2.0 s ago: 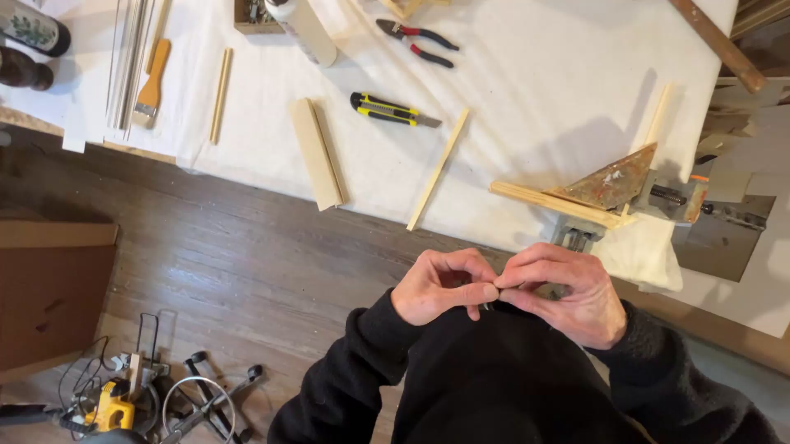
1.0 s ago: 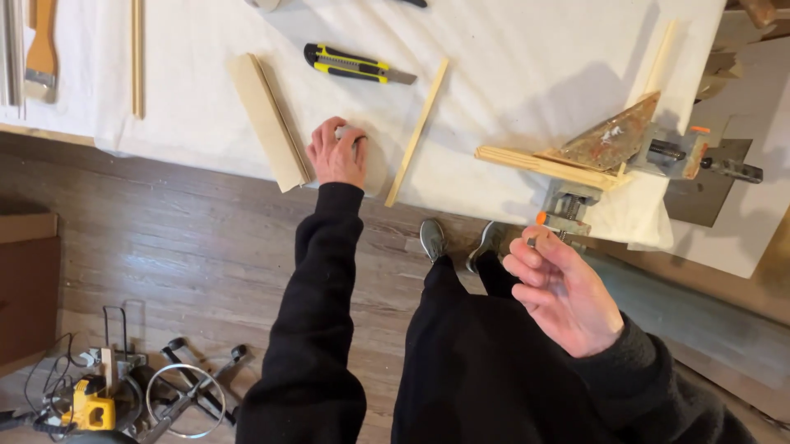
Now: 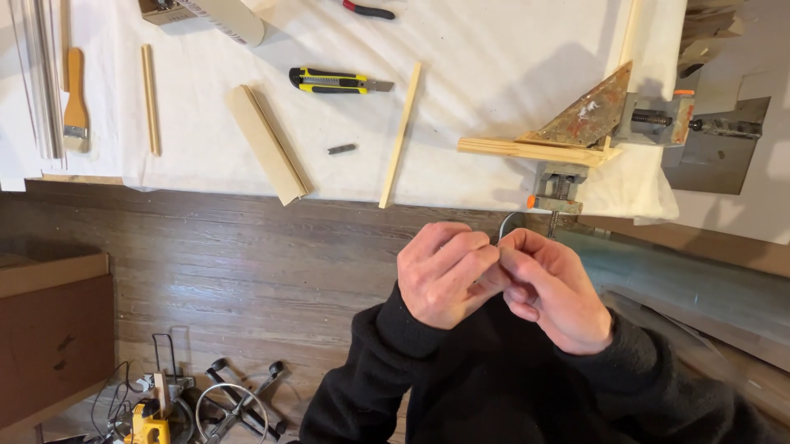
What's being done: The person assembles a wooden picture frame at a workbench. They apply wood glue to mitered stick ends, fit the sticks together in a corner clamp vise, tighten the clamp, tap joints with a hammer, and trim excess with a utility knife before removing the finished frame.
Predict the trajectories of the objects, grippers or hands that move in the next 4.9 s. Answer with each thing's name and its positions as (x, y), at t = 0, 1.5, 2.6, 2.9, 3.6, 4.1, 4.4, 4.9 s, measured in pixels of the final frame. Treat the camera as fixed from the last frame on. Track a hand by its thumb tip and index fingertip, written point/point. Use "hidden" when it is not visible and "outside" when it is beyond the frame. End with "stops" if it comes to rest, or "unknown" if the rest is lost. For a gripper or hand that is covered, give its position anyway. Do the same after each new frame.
wooden-handled hammer: hidden hidden hidden hidden (760, 175) (747, 170) (740, 172) (740, 172)
left hand: (499, 267)/(494, 249) (611, 166)/(612, 153) (604, 150)/(604, 143) (609, 151)/(611, 145) (599, 158)/(602, 154) stops
right hand: (512, 256)/(515, 267) (630, 165)/(618, 156) unknown

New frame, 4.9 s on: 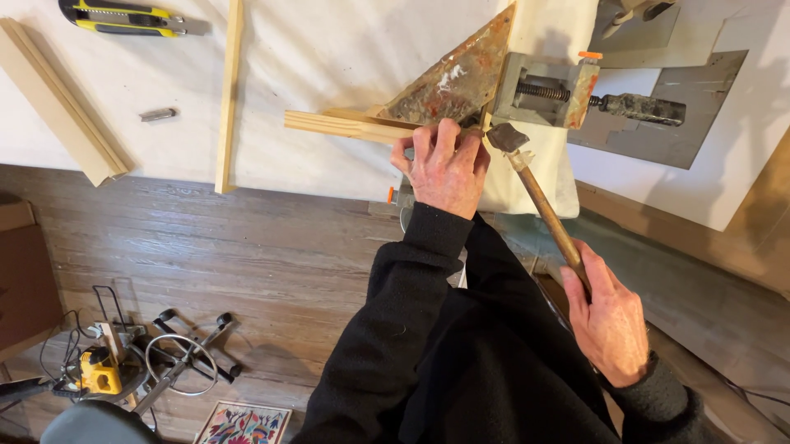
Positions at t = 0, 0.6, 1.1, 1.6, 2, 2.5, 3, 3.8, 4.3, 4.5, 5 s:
wooden-handled hammer: (547, 211) (545, 212) (560, 208) (593, 223) (565, 216) (551, 206) (600, 214) (532, 200) (734, 32) outside outside
left hand: (480, 149)/(477, 139) (480, 151)/(476, 138) (475, 148)/(474, 141) (476, 158)/(472, 87) (478, 157)/(470, 88) (476, 159)/(470, 89) (476, 155)/(468, 91) (469, 152)/(467, 89) (484, 185)/(420, 113) (441, 186)/(399, 120) (472, 144)/(422, 74)
right hand: (565, 270)/(575, 239) (562, 270)/(573, 238) (575, 273)/(588, 244) (590, 299)/(604, 269) (568, 285)/(576, 262) (568, 274)/(574, 255) (577, 283)/(580, 264) (560, 265)/(566, 248) (744, 130)/(750, 111) outside outside

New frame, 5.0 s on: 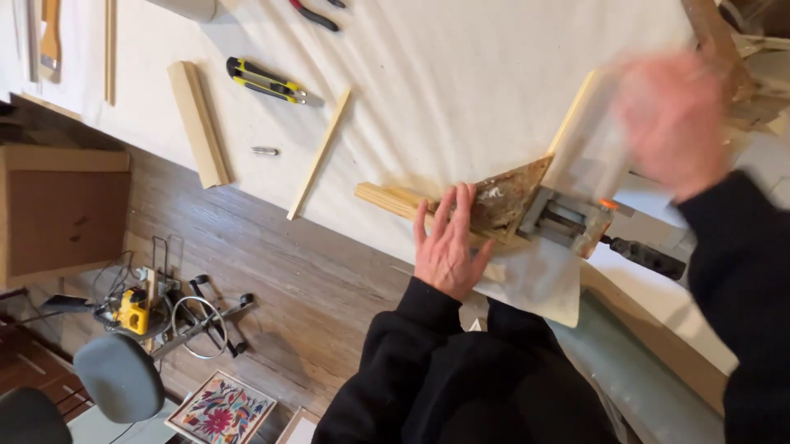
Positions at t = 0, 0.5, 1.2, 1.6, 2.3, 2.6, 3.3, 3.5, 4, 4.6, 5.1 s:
paint-stained triangular block: (504, 195) (504, 195) (504, 195) (504, 195) (504, 195) (504, 195) (504, 195) (504, 195) (504, 195) (504, 195) (487, 178)
black clamp screw handle: (648, 258) (648, 258) (648, 258) (648, 258) (648, 258) (636, 229) (639, 242) (643, 247) (640, 238) (626, 218) (623, 218)
black clamp screw handle: hidden hidden (423, 323) (423, 323) (423, 323) (431, 297) (417, 312) (424, 310) (427, 315) (421, 308) (432, 322)
left hand: (488, 240)/(459, 185) (472, 212)/(428, 166) outside outside (424, 351)/(401, 310) (451, 298)/(432, 294) (435, 309)/(419, 299) (423, 303)/(427, 302) (424, 303)/(439, 315) (412, 292)/(436, 315) (480, 219)/(434, 152)
right hand: (620, 92)/(627, 73) (528, 187)/(513, 144) outside outside (605, 322)/(651, 291) (609, 243)/(635, 236) (654, 221)/(639, 265) (651, 225)/(638, 257) (645, 241)/(658, 236) (638, 248)/(646, 248) (643, 246)/(664, 242)

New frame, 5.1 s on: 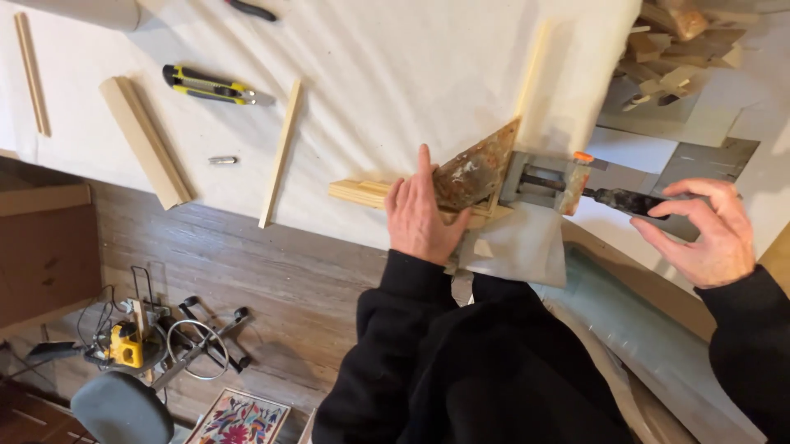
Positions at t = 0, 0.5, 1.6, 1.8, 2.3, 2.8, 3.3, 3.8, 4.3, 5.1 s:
L-shaped pair of joined frame sticks: (494, 205) (494, 205) (288, 427) outside outside outside outside (153, 374) (279, 220) (280, 209)
paint-stained triangular block: (475, 170) (427, 112) (460, 111) stops
black clamp screw handle: (633, 203) (694, 185) stops
black clamp screw handle: (438, 315) (457, 320) stops
left hand: (472, 213)/(416, 149) (432, 156)/(372, 92) outside outside outside outside outside (167, 392)/(138, 383) (285, 228)/(273, 221) (261, 171)/(247, 148)
right hand: (643, 220)/(665, 214) (575, 147)/(591, 133) outside/(323, 419) outside outside outside outside (401, 425)/(401, 399) (486, 366)/(472, 385) (363, 337)/(365, 321)

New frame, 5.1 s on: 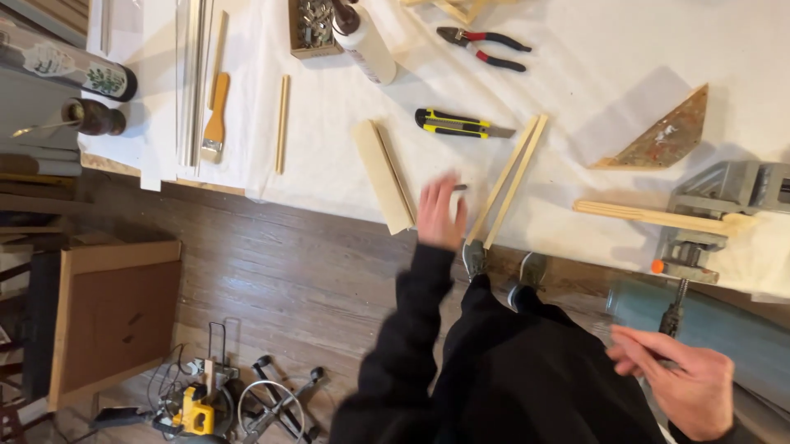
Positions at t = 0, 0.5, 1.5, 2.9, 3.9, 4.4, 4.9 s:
L-shaped pair of joined frame sticks: (474, 234) (474, 234) (474, 234) (284, 230) (503, 186) (496, 186) (377, 275)
white glue bottle with brown nozzle: (365, 46) (365, 46) (599, 192) hidden (772, 366) outside outside
yellow and black utility knife: (458, 125) (455, 113) (426, 122) stops
left hand: (456, 202)/(453, 181) (441, 136)/(447, 111) (589, 218)/(551, 171) (289, 262)/(286, 239) (616, 215)/(637, 190) (605, 215)/(619, 187) (514, 262)/(505, 250)
right hand: (628, 340)/(619, 325) (656, 368)/(646, 364) (641, 233)/(565, 210) outside outside/(746, 340) outside (756, 300)/(785, 255)

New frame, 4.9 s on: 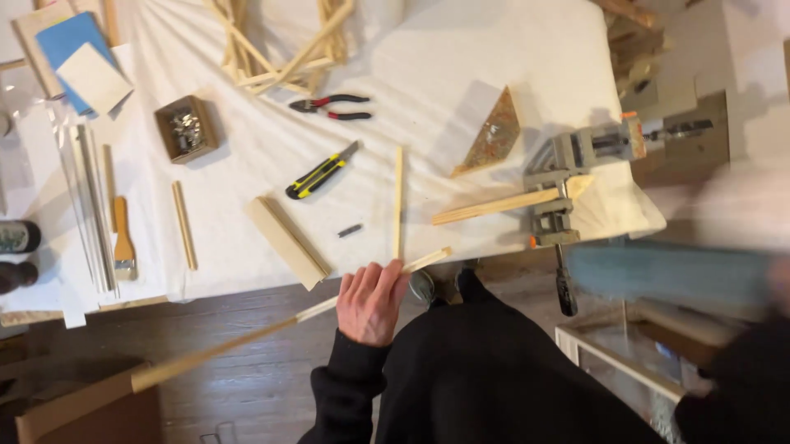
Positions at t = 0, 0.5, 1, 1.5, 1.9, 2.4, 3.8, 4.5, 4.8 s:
L-shaped pair of joined frame sticks: (300, 317) (263, 398) (238, 416) (233, 418) (235, 417) (343, 336) (295, 378) (227, 400) (216, 394)
white glue bottle with brown nozzle: (747, 210) (517, 263) (469, 276) (467, 272) (480, 253) (220, 330) (378, 70) (355, 108) (355, 108)
left hand: (409, 271)/(399, 262) (387, 343)/(371, 335) (372, 358)/(352, 347) (369, 357)/(350, 346) (370, 354)/(351, 343) (459, 293)/(442, 294) (403, 314)/(390, 306) (323, 324)/(305, 304) (316, 327)/(302, 304)
right hand: (588, 248)/(606, 205) (595, 257)/(572, 211) (560, 261)/(545, 208) (544, 255)/(566, 185) (569, 233)/(563, 181) (345, 253)/(337, 206) (444, 16)/(441, 8) (389, 146)/(390, 144) (398, 288)/(360, 278)

